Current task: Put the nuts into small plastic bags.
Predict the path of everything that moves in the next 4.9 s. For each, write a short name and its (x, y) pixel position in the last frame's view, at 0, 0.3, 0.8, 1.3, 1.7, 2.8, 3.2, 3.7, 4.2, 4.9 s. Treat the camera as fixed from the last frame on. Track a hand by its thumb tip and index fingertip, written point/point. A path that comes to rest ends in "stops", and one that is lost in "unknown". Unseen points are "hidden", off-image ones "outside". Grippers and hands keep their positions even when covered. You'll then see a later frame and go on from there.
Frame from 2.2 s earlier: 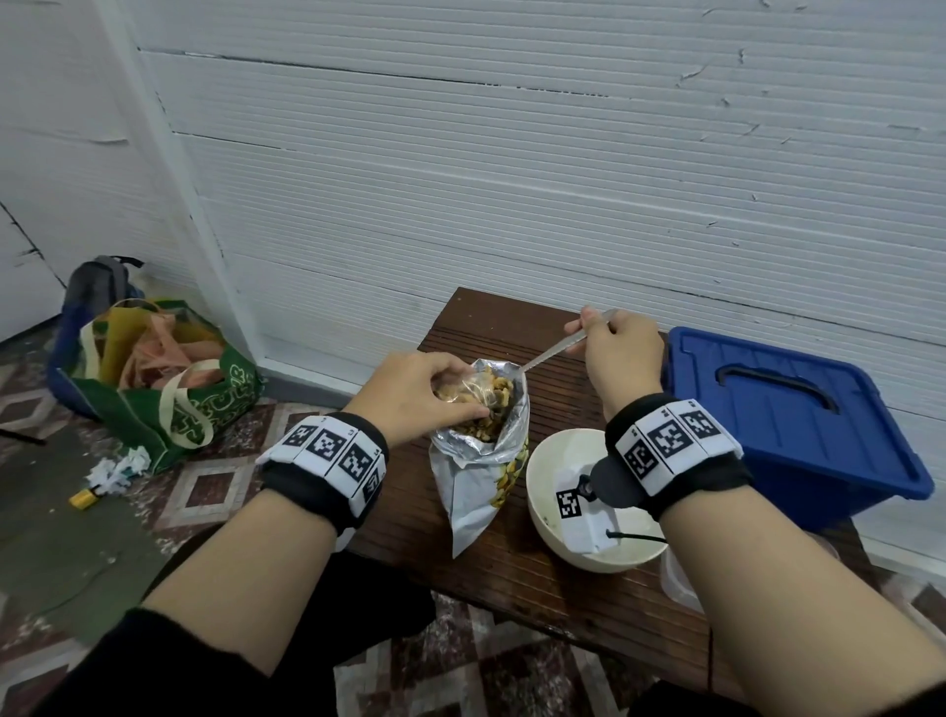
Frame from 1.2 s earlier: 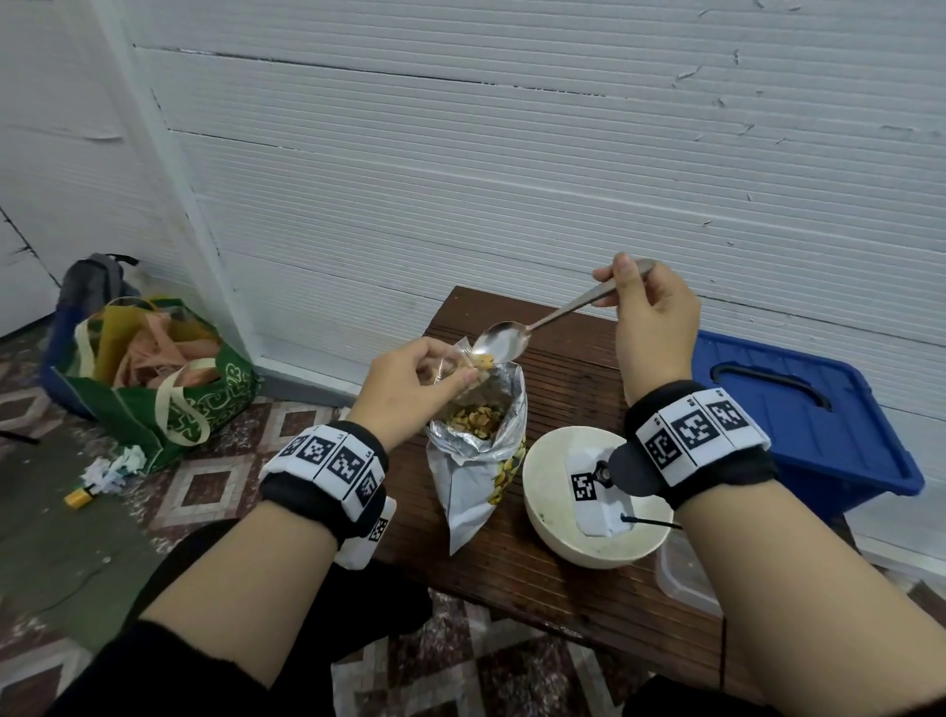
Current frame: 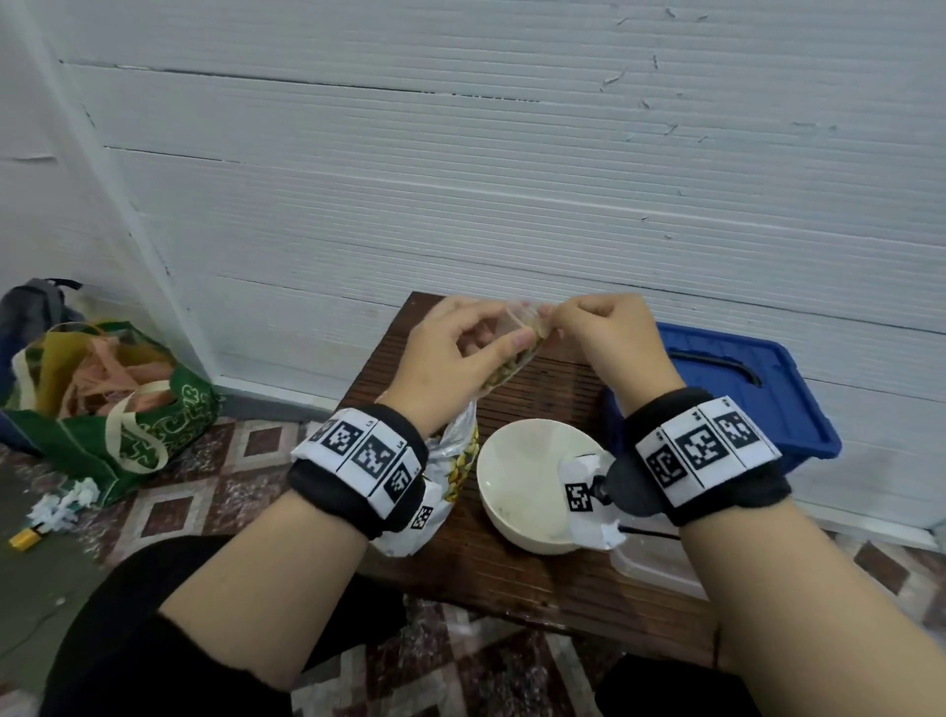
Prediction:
metal spoon: hidden hidden (477, 368) (477, 368) (477, 368) (477, 368) (477, 368) (477, 368) (477, 368) (470, 387)
small clear plastic bag: (514, 346) (610, 373) (650, 493) (635, 499) (635, 487) stops
small clear plastic bag: hidden hidden hidden (564, 486) (575, 413) (590, 461) (540, 407) (373, 363) (375, 362) (386, 368)
left hand: (527, 340)/(520, 314) (589, 369)/(582, 331) (561, 458)/(553, 439) (565, 483)/(557, 467) (569, 425)/(555, 414) (631, 495)/(605, 444) (574, 432)/(553, 389) (409, 372)/(395, 344) (383, 374)/(380, 357) (425, 385)/(409, 347)
right hand: (545, 320)/(545, 350) (632, 340)/(639, 372) (653, 467)/(664, 487) (645, 463)/(641, 479) (614, 434)/(611, 450) (609, 456)/(605, 469) (591, 425)/(582, 434) (455, 399)/(447, 393) (461, 421)/(444, 399) (481, 364)/(474, 373)

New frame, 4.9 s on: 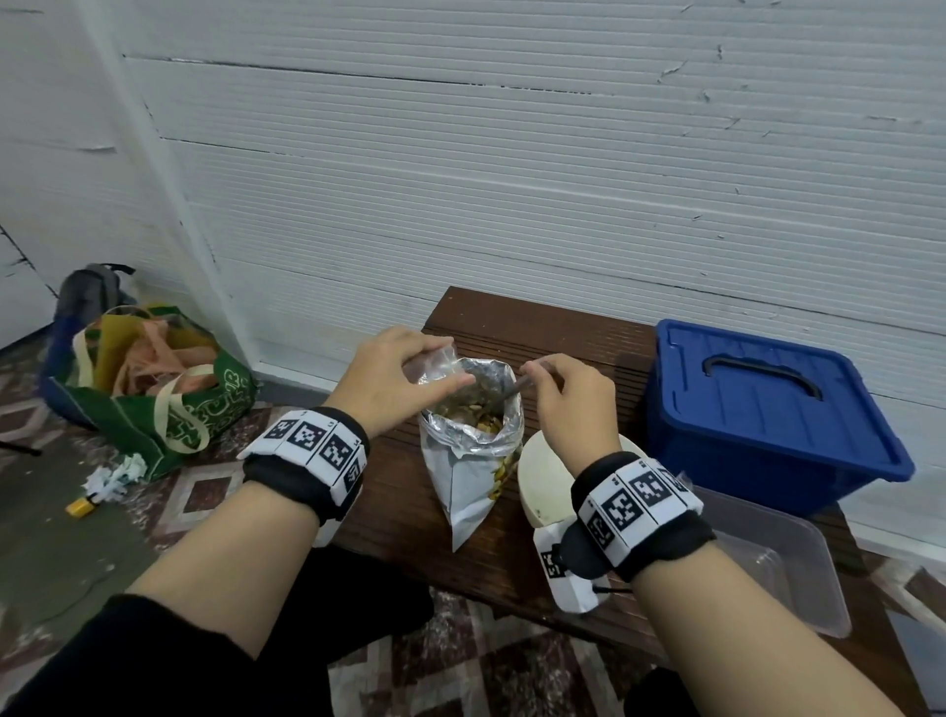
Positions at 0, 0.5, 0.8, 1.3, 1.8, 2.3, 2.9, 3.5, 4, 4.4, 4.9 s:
metal spoon: (516, 387) (501, 386) (505, 390) (528, 396) (553, 357) (541, 356) (520, 331) (501, 372) (525, 388) (545, 380) (567, 354)
small clear plastic bag: (433, 365) (436, 371) (440, 373) (439, 375) (443, 376) (468, 384) (459, 364) (447, 363) (449, 368) stops
left hand: (472, 384)/(455, 344) (471, 391)/(459, 363) (475, 393)/(465, 367) (475, 394)/(468, 366) (471, 404)/(461, 361) (503, 409)/(483, 372) (491, 385)/(476, 362) (476, 385)/(462, 356) (478, 389)/(464, 362) stops
right hand: (528, 365)/(520, 374) (511, 365)/(501, 375) (520, 366)/(508, 382) (567, 356)/(545, 377) (628, 305)/(600, 324) (596, 311)/(567, 328) (577, 280)/(552, 300) (509, 347)/(500, 359) (575, 340)/(551, 360) (615, 332)/(586, 348) (655, 308)/(627, 320)

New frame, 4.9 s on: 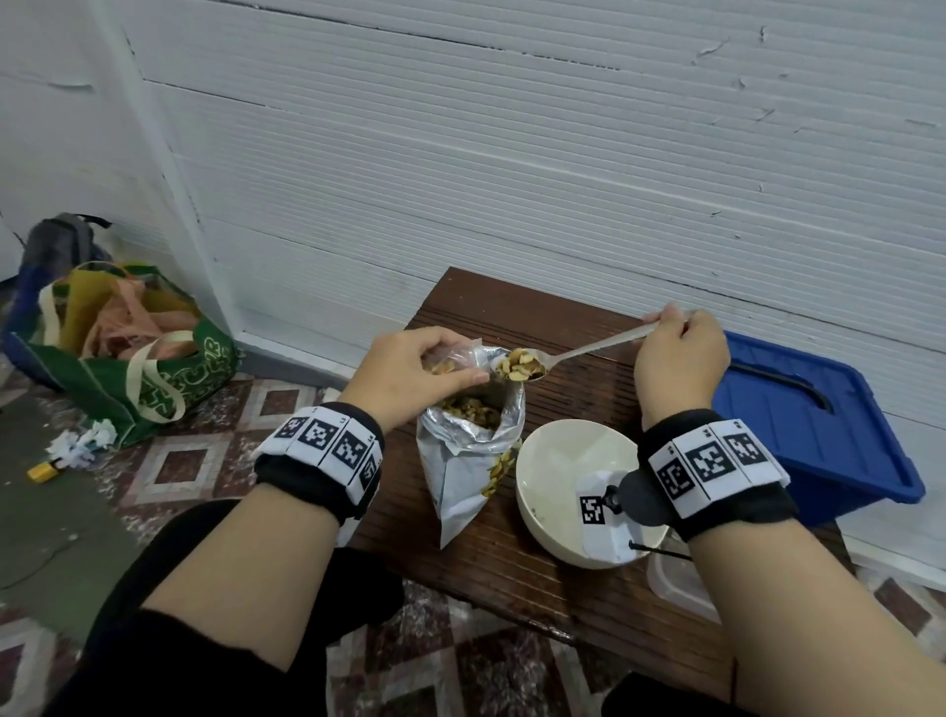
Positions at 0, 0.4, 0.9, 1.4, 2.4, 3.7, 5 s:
metal spoon: (579, 350) (546, 345) (541, 323) (559, 343) (540, 387) (540, 329) (529, 375)
small clear plastic bag: (455, 361) (467, 368) (473, 361) (456, 357) (465, 366) (466, 370) (506, 364)
left hand: (488, 379)/(472, 356) (497, 401)/(484, 357) (501, 374)/(490, 347) (485, 348)/(471, 350) (494, 366)/(481, 352) (495, 385)/(479, 351) (524, 347)/(516, 313)
right hand: (681, 307)/(648, 318) (626, 295)/(593, 308) (615, 282)/(588, 291) (642, 309)/(613, 318) (615, 338)/(587, 354) (623, 277)/(593, 292) (588, 321)/(572, 342)

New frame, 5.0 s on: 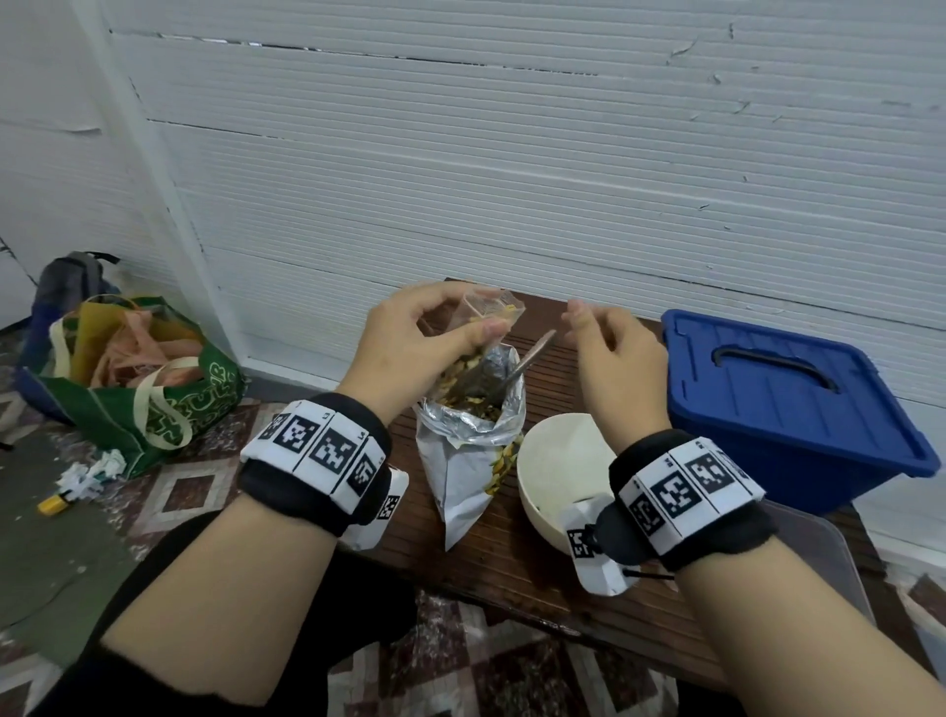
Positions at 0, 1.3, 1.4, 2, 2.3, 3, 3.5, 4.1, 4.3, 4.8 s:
small clear plastic bag: (482, 322) (724, 522) (722, 524) (725, 510) stops
small clear plastic bag: hidden hidden hidden (620, 447) (627, 411) (654, 424) (673, 435) (664, 431) (654, 424) (547, 353)
left hand: (510, 325)/(502, 295) (632, 503)/(599, 451) (631, 515)/(601, 456) (609, 443)/(609, 438) (611, 413)/(614, 409) (623, 394)/(613, 380) (718, 492)/(709, 392) (713, 471)/(701, 417) (687, 458)/(683, 418) (595, 368)/(564, 320)
right hand: (576, 301)/(562, 326) (713, 480)/(726, 489) (710, 480)/(723, 490) (717, 438)/(715, 446) (657, 443)/(658, 468) (678, 441)/(694, 457) (683, 433)/(700, 453) (693, 424)/(694, 439) (694, 412)/(686, 430) (628, 361)/(614, 376)

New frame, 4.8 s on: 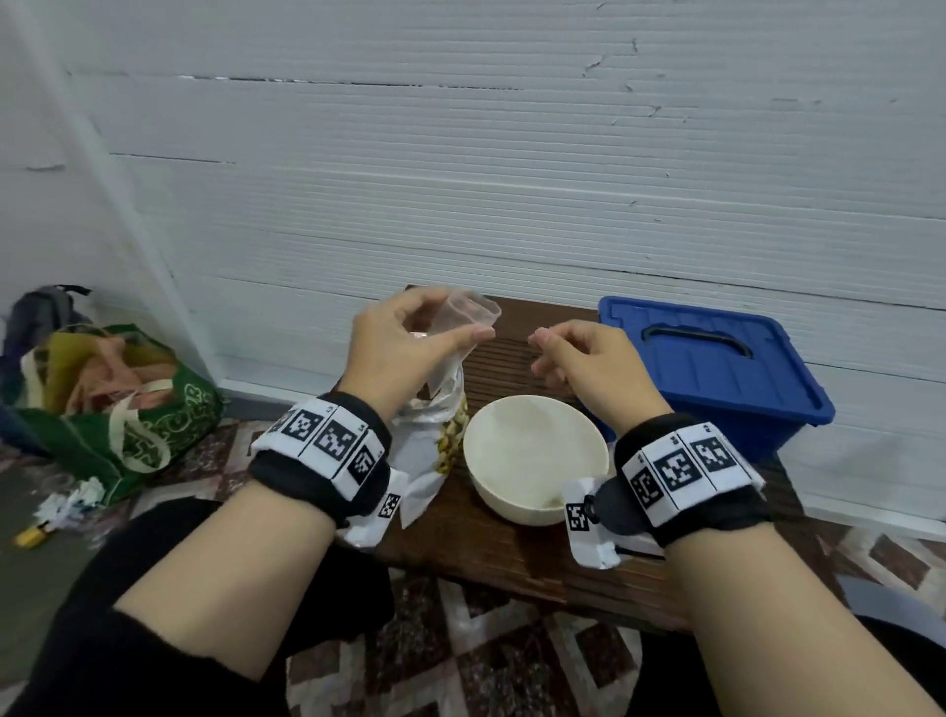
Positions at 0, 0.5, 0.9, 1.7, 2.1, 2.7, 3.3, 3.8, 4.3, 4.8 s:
metal spoon: (461, 347) (461, 347) (461, 347) (442, 363) (468, 362) (490, 325) (459, 315) (467, 261) (445, 333) (429, 349)
small clear plastic bag: (458, 328) (395, 318) (406, 315) (396, 319) (384, 315) (397, 354) (401, 348) (374, 316) (379, 326) (380, 333)
left hand: (496, 336)/(475, 300) (421, 335)/(405, 315) (430, 330)/(415, 315) (419, 339)/(406, 322) (412, 337)/(395, 308) (414, 381)/(413, 340) (441, 372)/(426, 334) (405, 334)/(389, 318) (403, 341)/(396, 324) (402, 350)/(394, 327)
right hand: (539, 333)/(530, 349) (450, 346)/(464, 336) (460, 365)/(467, 360) (449, 345)/(442, 360) (509, 323)/(489, 333) (544, 288)/(518, 295) (496, 275)/(474, 287) (520, 224)/(499, 228) (465, 300)/(452, 305) (432, 338)/(425, 351)

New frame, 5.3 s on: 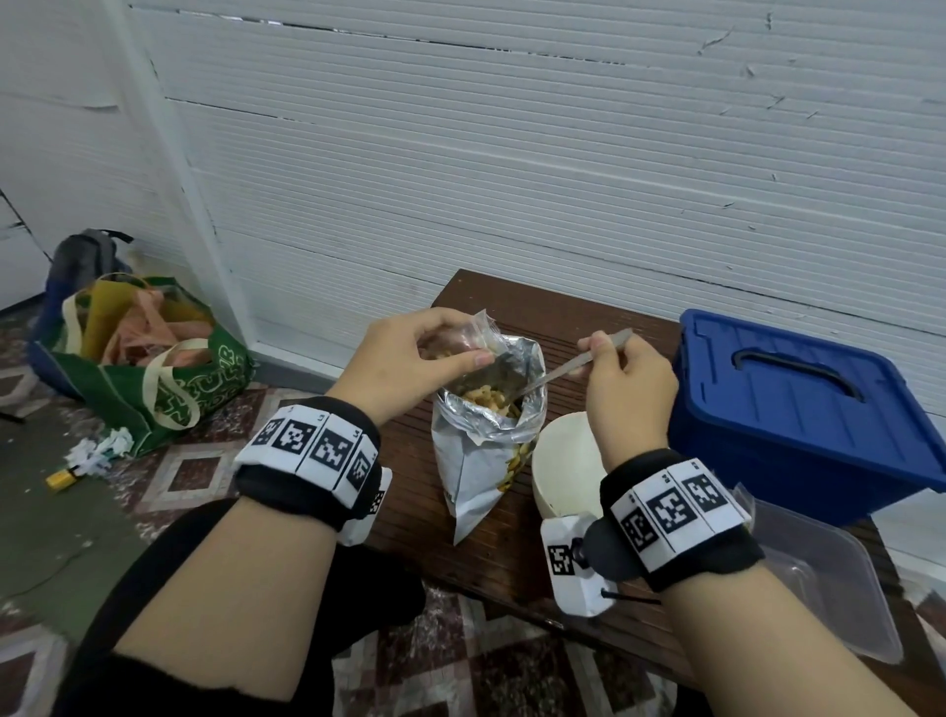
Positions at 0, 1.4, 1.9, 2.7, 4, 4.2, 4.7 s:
metal spoon: (550, 375) (588, 271) (506, 362) (564, 362) (562, 310) (552, 309) (564, 281)
right hand: (605, 335)/(580, 344) (661, 233)/(631, 237) (514, 357)/(495, 358) (632, 315)/(602, 327) (630, 260)/(602, 273) (612, 258)/(584, 272) (625, 237)/(595, 246)

